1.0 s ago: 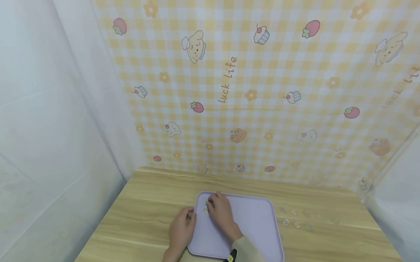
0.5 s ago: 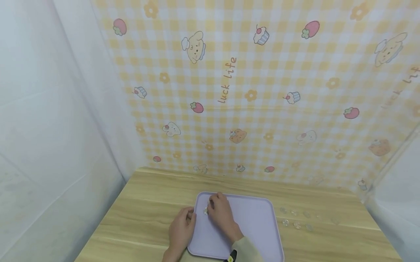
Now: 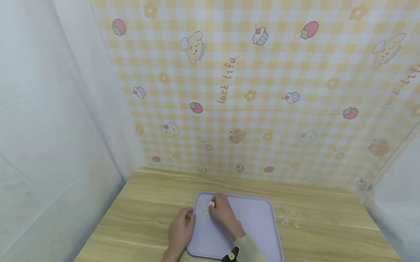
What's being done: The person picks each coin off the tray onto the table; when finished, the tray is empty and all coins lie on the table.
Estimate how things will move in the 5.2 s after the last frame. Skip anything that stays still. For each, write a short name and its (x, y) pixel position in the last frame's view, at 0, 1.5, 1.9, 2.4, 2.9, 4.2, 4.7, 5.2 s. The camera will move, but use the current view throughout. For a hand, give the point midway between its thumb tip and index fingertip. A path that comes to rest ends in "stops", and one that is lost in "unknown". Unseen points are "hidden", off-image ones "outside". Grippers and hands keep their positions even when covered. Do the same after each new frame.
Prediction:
small silver coin: (211, 205) (231, 204) (254, 203) (287, 209) (306, 219) (321, 228) stops
right hand: (209, 206) (225, 207) (249, 203) (284, 206) (307, 218) (321, 228) stops

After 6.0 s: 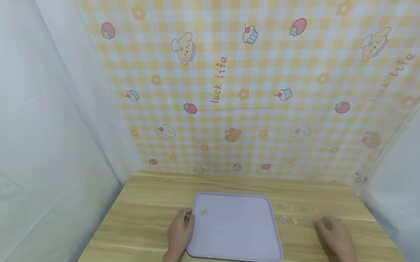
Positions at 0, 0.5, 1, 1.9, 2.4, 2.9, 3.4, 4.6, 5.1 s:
right hand: (319, 221) (305, 212) (284, 208) (246, 204) (227, 204) (214, 206) (204, 210) (201, 214) (199, 217)

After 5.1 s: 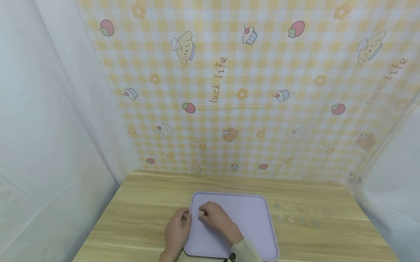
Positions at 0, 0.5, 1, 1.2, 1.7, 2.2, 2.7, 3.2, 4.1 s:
small silver coin: (201, 213) (202, 214) (211, 209) (217, 207) (232, 205) (257, 203) (282, 205) (309, 213) (331, 226)
right hand: (196, 216) (199, 217) (206, 212) (212, 208) (227, 206) (253, 205) (279, 206) (310, 215) (332, 226)

